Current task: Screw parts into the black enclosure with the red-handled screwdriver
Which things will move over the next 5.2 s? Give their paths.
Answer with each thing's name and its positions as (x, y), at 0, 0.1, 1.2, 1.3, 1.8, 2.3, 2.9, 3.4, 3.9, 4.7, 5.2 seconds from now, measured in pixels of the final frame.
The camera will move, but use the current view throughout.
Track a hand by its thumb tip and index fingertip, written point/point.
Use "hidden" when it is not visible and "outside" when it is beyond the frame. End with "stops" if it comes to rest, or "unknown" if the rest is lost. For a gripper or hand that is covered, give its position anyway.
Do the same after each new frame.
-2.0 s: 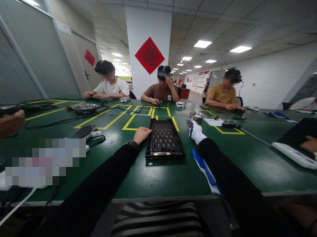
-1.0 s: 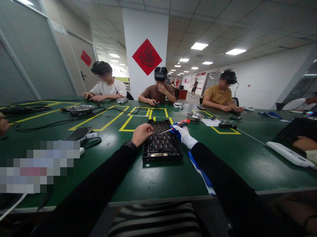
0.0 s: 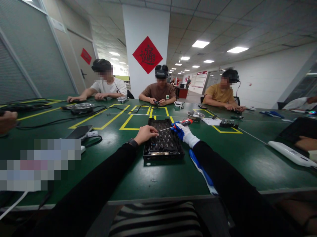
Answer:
red-handled screwdriver: (179, 124) (179, 124) (179, 132) (179, 134) (175, 131) stops
left hand: (159, 135)/(157, 133) (159, 134)/(157, 133) (157, 132)/(154, 136) (157, 132)/(154, 137) (156, 132)/(155, 134) (156, 134)/(156, 136) (156, 131)/(157, 131) (156, 132)/(156, 133) (154, 129)/(154, 127) (150, 123)/(149, 131) (150, 123)/(149, 132)
right hand: (176, 124)/(177, 123) (176, 124)/(177, 123) (179, 132)/(176, 128) (179, 133)/(176, 128) (172, 124)/(170, 122) (159, 132)/(159, 134) (159, 130)/(160, 131) (159, 132)/(160, 132) (156, 131)/(155, 132) (153, 149)/(152, 151) (152, 151)/(153, 150)

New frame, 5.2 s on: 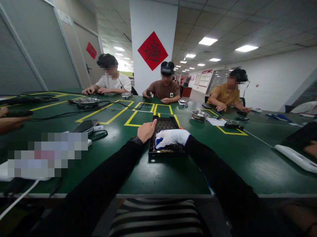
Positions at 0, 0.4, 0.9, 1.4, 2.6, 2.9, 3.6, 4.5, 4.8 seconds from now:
red-handled screwdriver: (181, 128) (181, 128) (181, 128) (181, 128) (181, 128) (186, 126) (181, 107) (176, 118) (173, 119)
left hand: (156, 121)/(154, 129) (156, 121)/(154, 129) (157, 121)/(154, 129) (156, 123)/(153, 130) (152, 125)/(152, 126) (151, 125)/(152, 123) (159, 119)/(160, 127) (167, 144)/(163, 139) (167, 143)/(164, 139)

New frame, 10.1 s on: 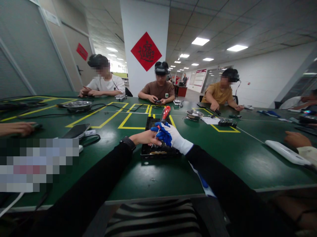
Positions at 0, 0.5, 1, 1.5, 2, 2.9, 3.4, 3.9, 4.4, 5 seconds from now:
red-handled screwdriver: (161, 124) (161, 123) (161, 123) (161, 123) (162, 123) (162, 124) (162, 124) (162, 123) (182, 113) (176, 127)
left hand: (161, 145)/(157, 143) (162, 145)/(158, 143) (162, 145)/(158, 142) (161, 145)/(158, 142) (162, 145)/(158, 143) (162, 145)/(158, 142) (161, 145)/(156, 143) (160, 146)/(156, 143) (158, 131)/(157, 140) (147, 126)/(143, 131)
right hand: (160, 124)/(158, 124) (161, 123)/(158, 125) (162, 122)/(157, 124) (162, 122)/(156, 123) (162, 121)/(156, 123) (161, 123)/(158, 124) (162, 124)/(156, 123) (159, 125)/(159, 125) (182, 109)/(176, 113) (174, 127)/(179, 132)

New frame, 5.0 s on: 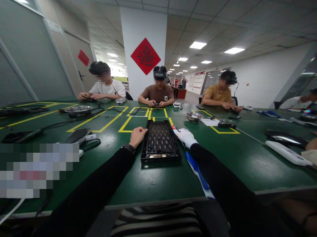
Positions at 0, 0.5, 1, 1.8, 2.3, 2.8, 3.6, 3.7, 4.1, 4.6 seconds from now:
left hand: (147, 130)/(143, 135) (147, 131)/(144, 136) (147, 131)/(144, 136) (150, 130)/(148, 133) (160, 137)/(160, 138) (160, 136)/(159, 137) (160, 140)/(159, 141) (159, 141)/(159, 141) (159, 140)/(159, 140) (159, 137)/(158, 139)
right hand: (174, 129)/(178, 134) (174, 129)/(178, 134) (161, 140)/(160, 138) (163, 140)/(163, 138) (162, 137)/(161, 135) (166, 129)/(162, 132) (163, 140)/(161, 139) (163, 141)/(161, 140) (163, 139)/(163, 138) (164, 138)/(163, 138)

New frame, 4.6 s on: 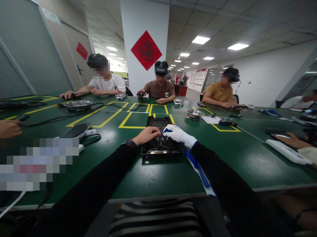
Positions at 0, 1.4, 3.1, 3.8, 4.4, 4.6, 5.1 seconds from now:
red-handled screwdriver: (175, 126) (175, 126) (175, 126) (184, 121) (170, 121) stops
left hand: (160, 133)/(159, 136) (160, 130)/(159, 131) (160, 131)/(159, 133) (164, 125)/(164, 127) (169, 139)/(165, 141) stops
right hand: (165, 135)/(164, 135) (165, 147)/(163, 147) (176, 122)/(175, 120) (182, 114)/(178, 118) (169, 119)/(166, 120) stops

